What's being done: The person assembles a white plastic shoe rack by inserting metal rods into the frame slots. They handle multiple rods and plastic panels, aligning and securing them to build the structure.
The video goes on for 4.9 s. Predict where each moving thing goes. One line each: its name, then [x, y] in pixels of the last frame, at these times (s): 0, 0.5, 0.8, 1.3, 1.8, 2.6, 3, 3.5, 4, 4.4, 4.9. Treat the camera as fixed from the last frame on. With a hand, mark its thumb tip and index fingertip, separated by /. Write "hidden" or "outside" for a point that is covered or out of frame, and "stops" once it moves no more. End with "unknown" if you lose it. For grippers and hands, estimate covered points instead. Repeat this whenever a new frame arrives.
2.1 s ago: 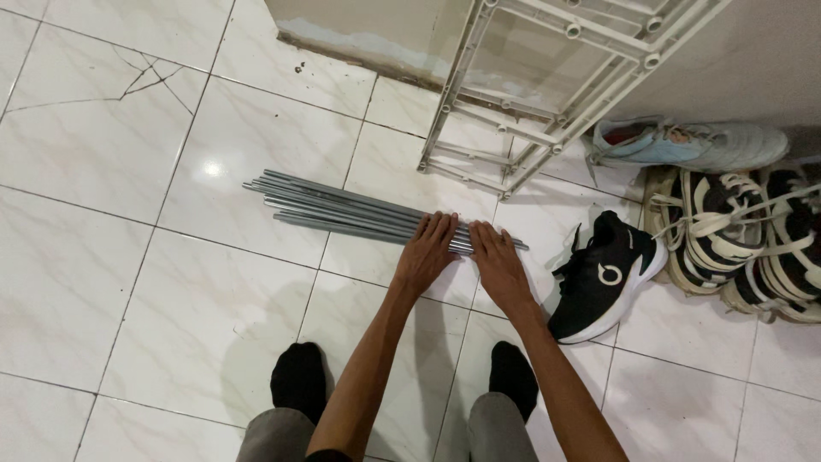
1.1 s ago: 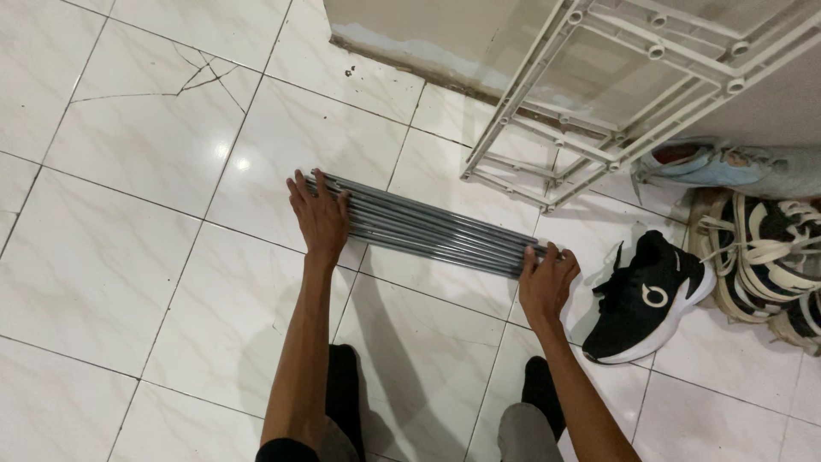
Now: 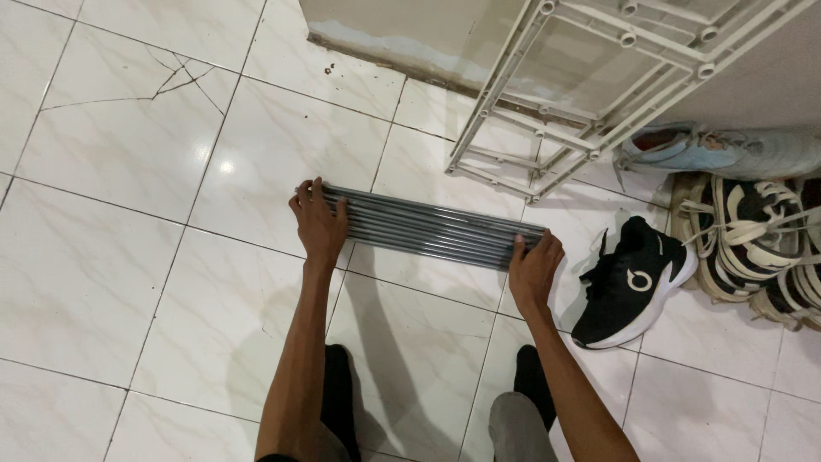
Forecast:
bundle of long silver metal rods: [430, 231] [426, 229] [427, 230] [429, 227] [430, 226] [401, 217] [370, 250] stops
left hand: [344, 202]/[320, 182] [343, 202]/[322, 185] [345, 202]/[328, 183] [427, 267]/[426, 197] [428, 248]/[428, 207] [466, 249]/[476, 206] [516, 256]/[524, 226] [611, 326]/[611, 297] [696, 387]/[692, 359] [745, 435]/[745, 394] [811, 413]/[820, 375]
right hand: [518, 238]/[547, 231] [524, 237]/[546, 215] [516, 235]/[519, 205] [467, 264]/[497, 214] [476, 261]/[492, 219] [490, 260]/[510, 219] [558, 261]/[574, 234] [692, 351]/[695, 326] [785, 452]/[782, 423] outside outside

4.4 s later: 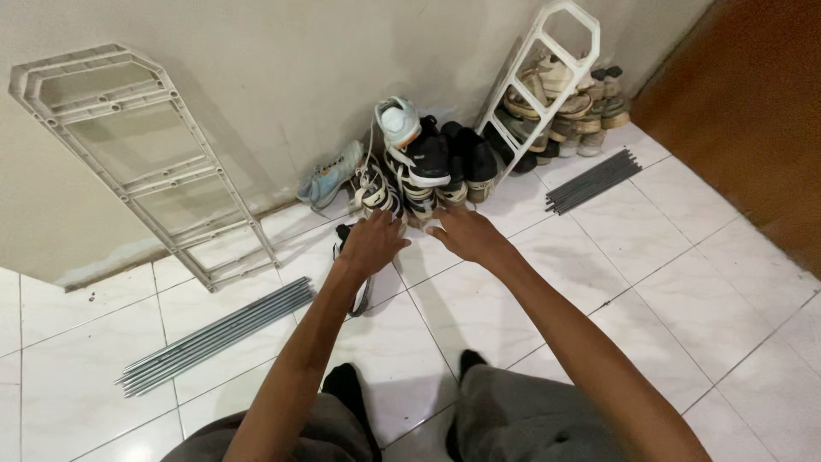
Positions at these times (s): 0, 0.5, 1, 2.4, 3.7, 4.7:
white plastic rack side panel: [539, 92] [539, 92] [539, 92] [547, 106] [542, 114] [473, 178]
left hand: [408, 246]/[395, 228] [456, 216]/[447, 197] [474, 195]/[467, 183] [519, 172]/[510, 156] [531, 153]/[519, 133] [458, 142]/[447, 129]
right hand: [430, 232]/[435, 217] [462, 204]/[468, 196] [491, 189]/[495, 181] [551, 151]/[552, 147] [552, 121]/[561, 120] [515, 211]/[519, 206]

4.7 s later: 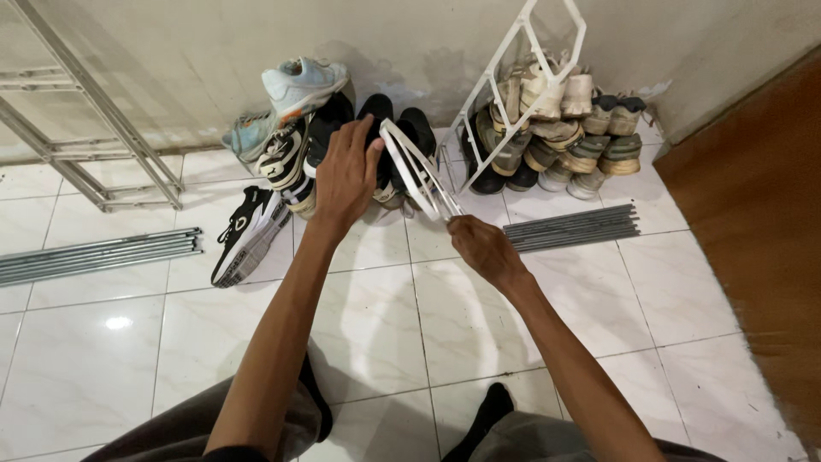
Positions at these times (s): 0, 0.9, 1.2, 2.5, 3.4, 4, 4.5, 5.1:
white plastic rack side panel: [421, 177] [388, 240] [381, 250] [377, 264] [362, 278] stops
short gray metal rod: hidden hidden hidden hidden hidden [556, 244] [557, 242] [533, 240]
left hand: [377, 141]/[368, 118] [313, 221]/[309, 201] [293, 237]/[298, 214] [347, 270]/[346, 246] [463, 271]/[465, 254] [455, 280]/[458, 258] [455, 278]/[457, 259] [449, 266]/[449, 252]
right hand: [456, 236]/[457, 233] [399, 290]/[378, 274] [383, 296]/[367, 286] [426, 291]/[428, 269] [501, 271]/[502, 253] [494, 271]/[492, 260] [494, 260]/[487, 253] [470, 266]/[461, 262]

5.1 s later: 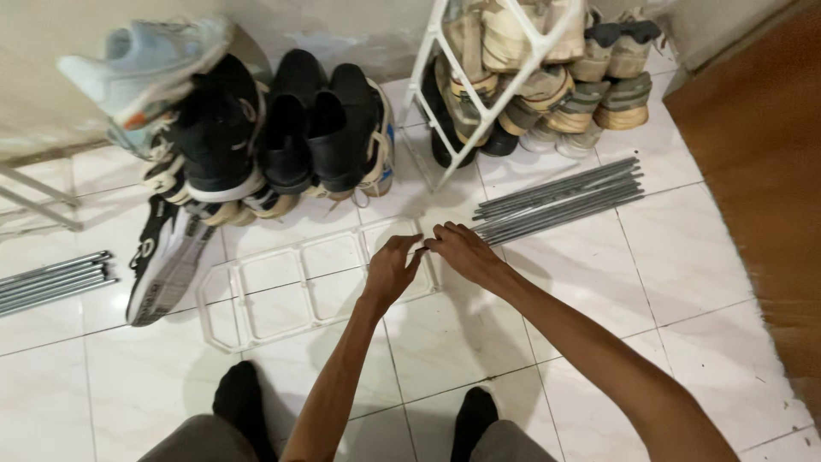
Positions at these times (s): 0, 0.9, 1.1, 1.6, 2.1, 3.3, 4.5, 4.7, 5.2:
short gray metal rod: [516, 216] [451, 218] [446, 225] [491, 204] [477, 191] [436, 170] [430, 199] stops
left hand: [417, 254]/[416, 237] [367, 254]/[369, 247] [370, 259]/[372, 252] [389, 254]/[392, 241] [394, 238]/[394, 223] [408, 221]/[410, 205] [412, 211]/[411, 208] [416, 209]/[413, 207] [419, 212]/[416, 211]
right hand: [442, 252]/[432, 246] [414, 238]/[424, 251] [401, 243]/[402, 250] [415, 232]/[415, 232] [428, 227]/[428, 223] [418, 214]/[417, 208] [414, 216]/[417, 222] [416, 220]/[417, 225] [418, 221]/[419, 229]

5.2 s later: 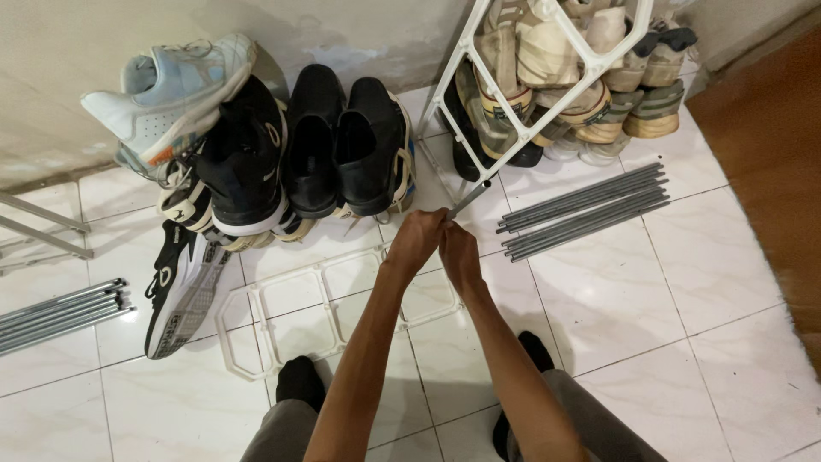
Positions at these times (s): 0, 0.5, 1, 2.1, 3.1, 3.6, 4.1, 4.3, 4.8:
short gray metal rod: [457, 209] [461, 203] [459, 197] [483, 195] [487, 200] [490, 209] [486, 209] [485, 204] [485, 223]
left hand: [447, 222]/[444, 220] [458, 213]/[460, 188] [450, 204]/[451, 197] [474, 200]/[475, 183] [482, 190]/[475, 179] [476, 195]/[471, 182] [475, 190]/[465, 188] [473, 187]/[464, 183] [454, 203]/[441, 192]
right hand: [443, 229]/[443, 236] [444, 228]/[446, 214] [449, 213]/[446, 201] [451, 211]/[459, 195] [463, 208]/[465, 193] [467, 204]/[463, 195] [456, 210]/[454, 194] [452, 204]/[453, 191] [455, 215]/[463, 194]

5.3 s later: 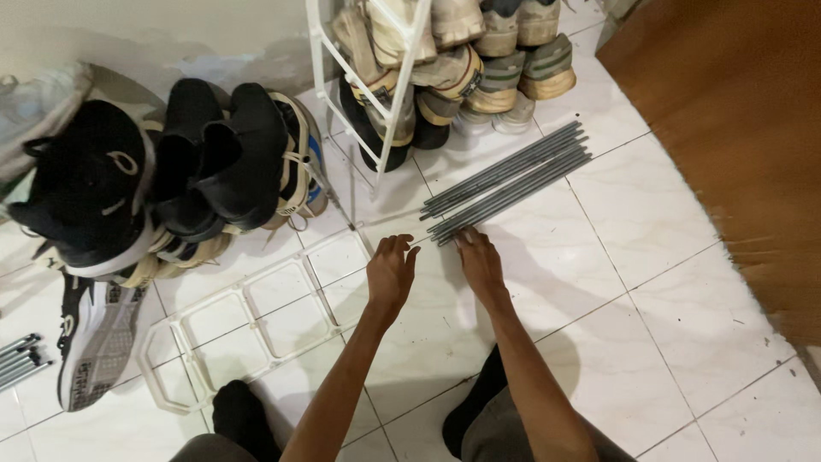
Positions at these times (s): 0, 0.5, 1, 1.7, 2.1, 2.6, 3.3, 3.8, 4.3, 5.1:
short gray metal rod: [516, 201] [509, 214] [472, 234] [462, 229] [449, 225] [435, 216] [419, 224] [417, 226] [411, 230] [410, 240]
left hand: [415, 247]/[410, 241] [412, 257]/[409, 245] [395, 264]/[393, 252] [369, 277]/[370, 272] [366, 275]/[365, 267] [382, 251]/[381, 238] [414, 241]/[410, 223] [415, 239]/[411, 225] [411, 242]/[406, 230] [413, 252]/[409, 234]
right hand: [462, 249]/[458, 233] [445, 249]/[443, 244] [413, 252]/[408, 247] [438, 233]/[449, 235] [453, 212]/[448, 217] [412, 237]/[415, 231] [420, 235]/[406, 235] [411, 250]/[407, 231] [406, 253]/[398, 236] [407, 256]/[401, 245]

